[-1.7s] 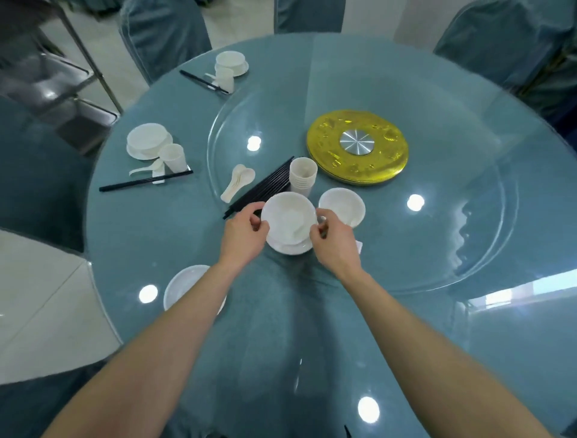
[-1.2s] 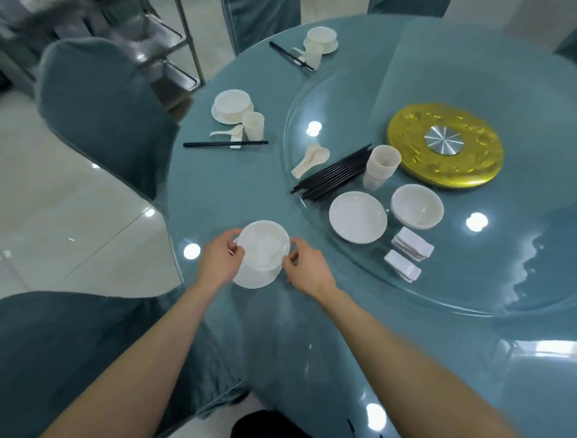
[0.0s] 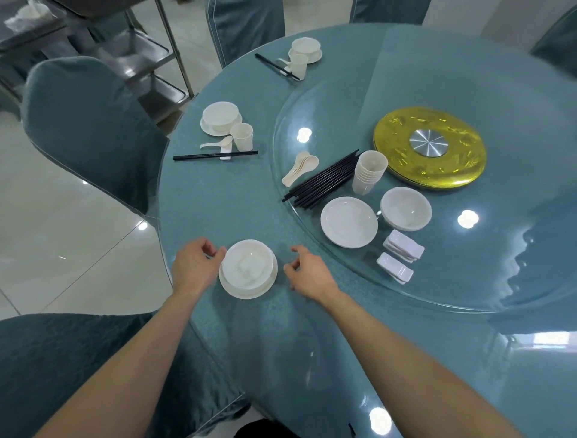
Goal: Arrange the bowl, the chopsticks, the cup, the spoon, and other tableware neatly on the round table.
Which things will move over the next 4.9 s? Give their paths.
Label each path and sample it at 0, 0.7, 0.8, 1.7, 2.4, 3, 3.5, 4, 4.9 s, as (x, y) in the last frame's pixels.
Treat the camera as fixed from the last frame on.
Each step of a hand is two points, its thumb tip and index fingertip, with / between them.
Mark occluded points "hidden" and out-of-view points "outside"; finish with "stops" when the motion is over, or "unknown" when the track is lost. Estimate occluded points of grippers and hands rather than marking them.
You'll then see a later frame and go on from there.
white chopstick rest: (406, 244) (406, 244) (406, 244) (403, 242) (381, 267) (319, 300) (296, 293) stops
left hand: (222, 249)/(213, 257) (264, 221)/(276, 218) (285, 215)/(285, 216) (301, 218)/(307, 218) (306, 229)/(313, 228) (279, 230)/(284, 230) (265, 234)/(270, 234) (272, 225)/(277, 226) (314, 203)/(307, 203)
right hand: (290, 265)/(293, 249) (341, 247)/(342, 234) (353, 245)/(354, 233) (397, 247)/(409, 244) (377, 274)/(387, 267) (317, 306)/(326, 301) (295, 302)/(305, 295) (299, 289)/(318, 283) (334, 271)/(338, 269)

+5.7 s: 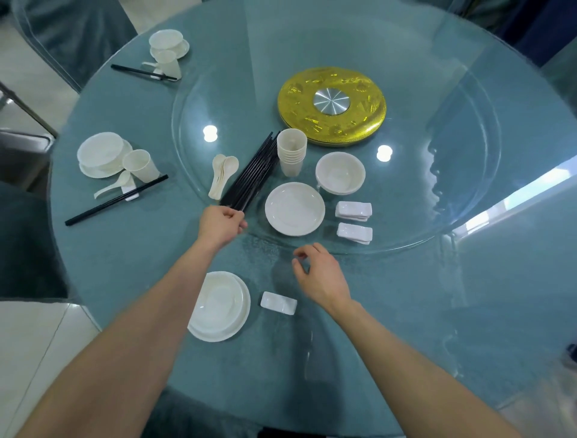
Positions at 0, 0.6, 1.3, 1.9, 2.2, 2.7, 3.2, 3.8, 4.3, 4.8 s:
pair of black chopsticks: (252, 185) (261, 231) (269, 238) (278, 277) (280, 299) (279, 314) (285, 317) (283, 320) stops
left hand: (239, 214)/(244, 223) (224, 286)/(227, 290) (242, 298)/(242, 299) (259, 342)/(251, 339) (265, 359)/(254, 355) (266, 375)/(263, 375) (279, 374)/(269, 367) (277, 370)/(266, 369) (276, 372)/(267, 372) (276, 374)/(266, 374)
right hand: (297, 259)/(296, 257) (264, 231)/(257, 242) (269, 244)/(262, 252) (276, 282)/(276, 291) (279, 303)/(278, 313) (280, 321)/(280, 327) (294, 325)/(289, 326) (299, 315)/(300, 294) (290, 317)/(291, 304) (291, 319)/(295, 303)

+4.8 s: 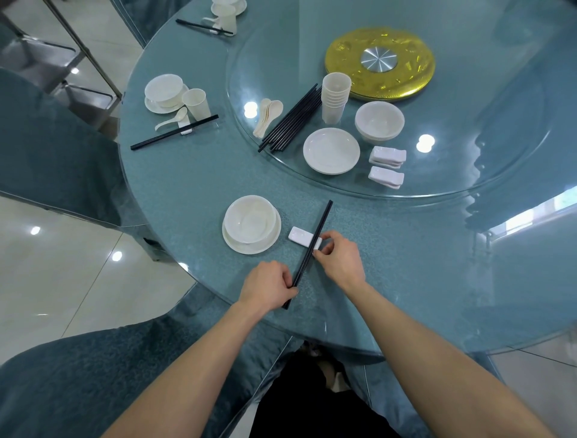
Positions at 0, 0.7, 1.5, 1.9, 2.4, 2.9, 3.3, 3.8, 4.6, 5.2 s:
stack of white cups: (335, 96) (335, 96) (335, 96) (334, 94) (324, 100) (325, 110) (331, 74) (335, 98) stops
white cup: hidden hidden hidden hidden hidden (341, 120) (364, 115) (372, 115) (331, 140) (304, 196)
left hand: (296, 292)/(288, 289) (299, 259)/(293, 259) (298, 143)/(292, 138) (344, 110)/(330, 74) (335, 104)/(317, 85) (332, 105)/(319, 95) (343, 70)/(323, 56) (349, 112)/(338, 84) (337, 144)/(326, 134) (309, 215)/(304, 189)
right hand: (315, 251)/(320, 239) (336, 234)/(336, 219) (341, 167)/(342, 156) (341, 161)/(343, 152) (338, 148)/(353, 132) (331, 131)/(343, 120) (357, 130)/(374, 119) (365, 130)/(382, 121) (325, 160)/(342, 143) (337, 212)/(349, 190)

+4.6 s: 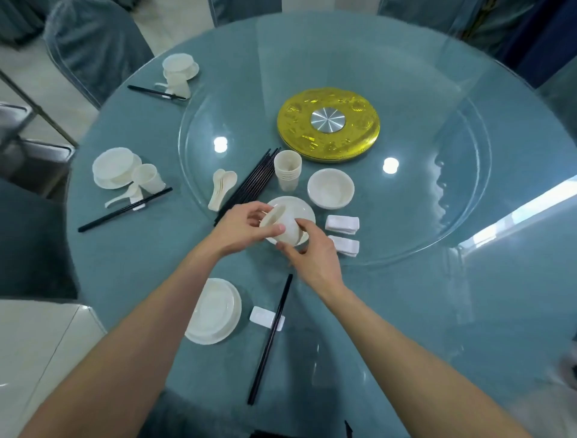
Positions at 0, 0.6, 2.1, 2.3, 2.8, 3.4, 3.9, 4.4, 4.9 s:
white cup: (281, 225) (262, 275) stops
white soup spoon: hidden hidden (225, 184) (226, 185) (216, 181) (252, 200) (267, 269) (254, 289) (255, 314)
left hand: (286, 231)/(278, 213) (270, 293)/(263, 264) (217, 205)/(211, 204) (219, 206)/(212, 204) (216, 206)/(212, 206) (237, 229)/(235, 229) (247, 296)/(247, 297) (245, 318)/(239, 317) (247, 340)/(244, 340)
right hand: (278, 242)/(295, 220) (296, 293)/(307, 265) (290, 236)/(297, 218) (287, 229)/(292, 213) (292, 237)/(296, 221) (270, 235)/(271, 235) (260, 276)/(266, 278) (257, 299)/(268, 289) (296, 318)/(303, 311)

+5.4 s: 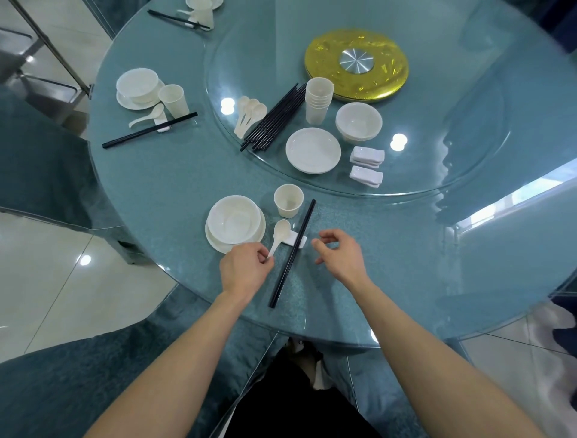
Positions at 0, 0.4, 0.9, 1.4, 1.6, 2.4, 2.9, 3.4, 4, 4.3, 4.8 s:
left hand: (273, 257)/(268, 257) (274, 259)/(268, 259) (287, 238)/(280, 224) (310, 203)/(301, 182) (320, 211)/(310, 187) (357, 349)/(346, 312) (442, 418)/(422, 375) outside outside outside outside
right hand: (316, 240)/(320, 237) (318, 239)/(323, 237) (321, 230)/(332, 215) (368, 216)/(381, 194) (389, 226)/(401, 203) (465, 393)/(478, 355) outside/(561, 423) outside outside outside outside

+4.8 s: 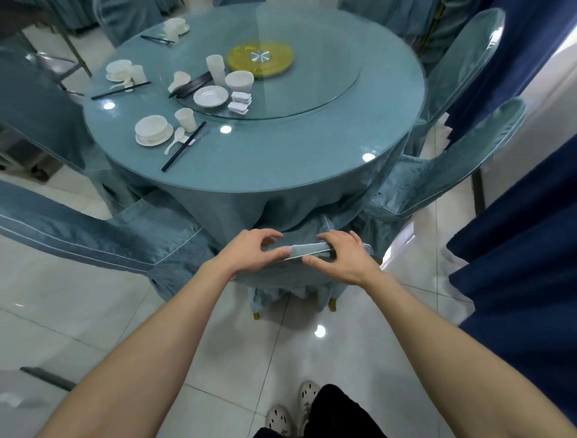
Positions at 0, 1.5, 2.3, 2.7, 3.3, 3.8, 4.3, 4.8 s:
chair with teal cover: (298, 262) (284, 158) (284, 158) (284, 158) (284, 158) (284, 158) hidden hidden
left hand: (291, 251)/(282, 236) (317, 137)/(311, 142) (291, 145)/(272, 134) (292, 145)/(272, 133) (292, 144)/(271, 132) (291, 145)/(270, 133) (267, 113)/(259, 123) (271, 117)/(266, 122)
right hand: (305, 254)/(317, 239) (358, 127)/(355, 125) (284, 115)/(276, 106) (270, 120)/(263, 108) (287, 114)/(280, 105) (299, 114)/(297, 97) (315, 110)/(308, 92) (324, 107)/(314, 90)

